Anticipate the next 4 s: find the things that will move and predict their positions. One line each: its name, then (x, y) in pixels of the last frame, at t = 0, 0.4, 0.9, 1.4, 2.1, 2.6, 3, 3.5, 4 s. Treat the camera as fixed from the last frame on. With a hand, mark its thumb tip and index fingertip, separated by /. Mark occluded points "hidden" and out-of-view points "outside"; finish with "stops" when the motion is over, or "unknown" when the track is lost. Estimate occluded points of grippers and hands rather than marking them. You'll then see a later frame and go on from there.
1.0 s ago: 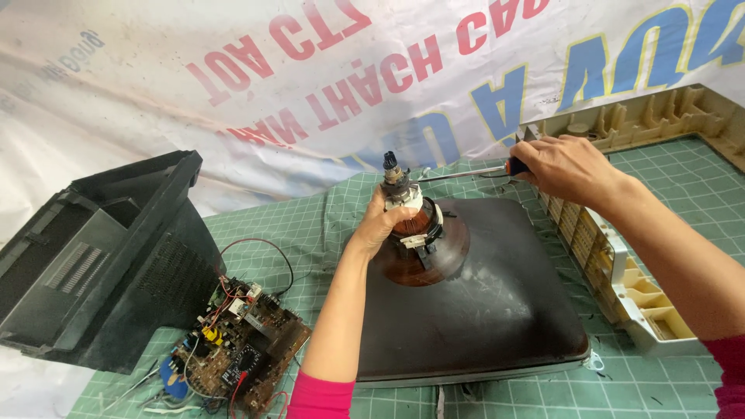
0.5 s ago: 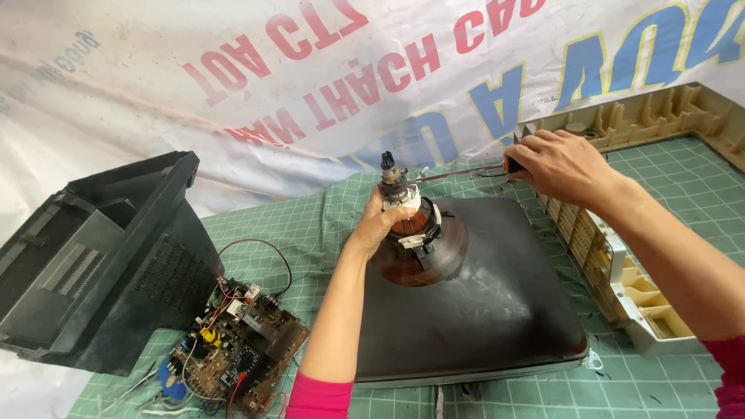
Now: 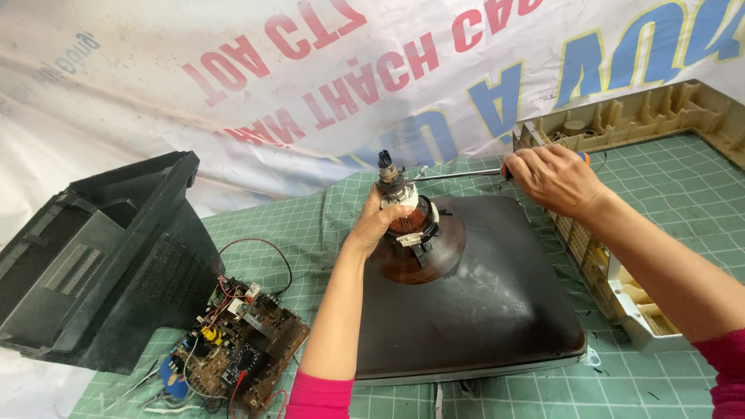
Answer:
right hand: (516, 161)/(517, 161) (511, 189)/(507, 167) (508, 177)/(516, 168) (506, 190)/(520, 191) (503, 185)/(509, 180) (507, 180)/(515, 170) (521, 163)/(519, 161) (498, 180)/(506, 174) (498, 191)/(511, 178)

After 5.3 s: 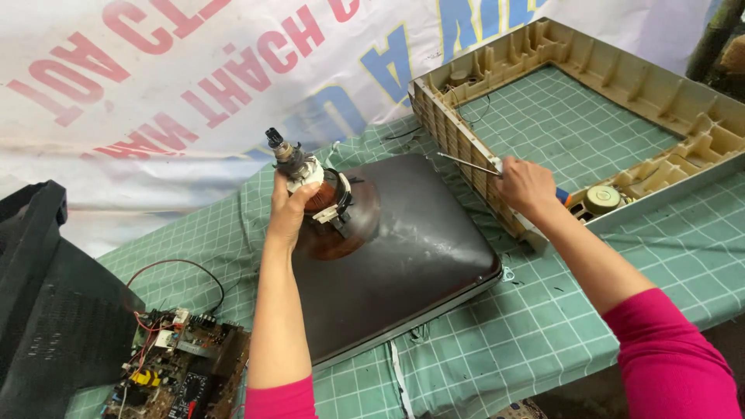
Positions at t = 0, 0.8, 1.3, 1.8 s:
long screwdriver with blue and orange handle: (501, 175) (544, 181) (543, 176) (559, 259)
left hand: (325, 186)/(303, 159) (310, 192)/(300, 164) (292, 227)/(261, 196) (278, 347)/(279, 341)
right hand: (497, 180)/(514, 174) (538, 183)/(548, 175) (539, 184)/(553, 165) (555, 264)/(564, 257)

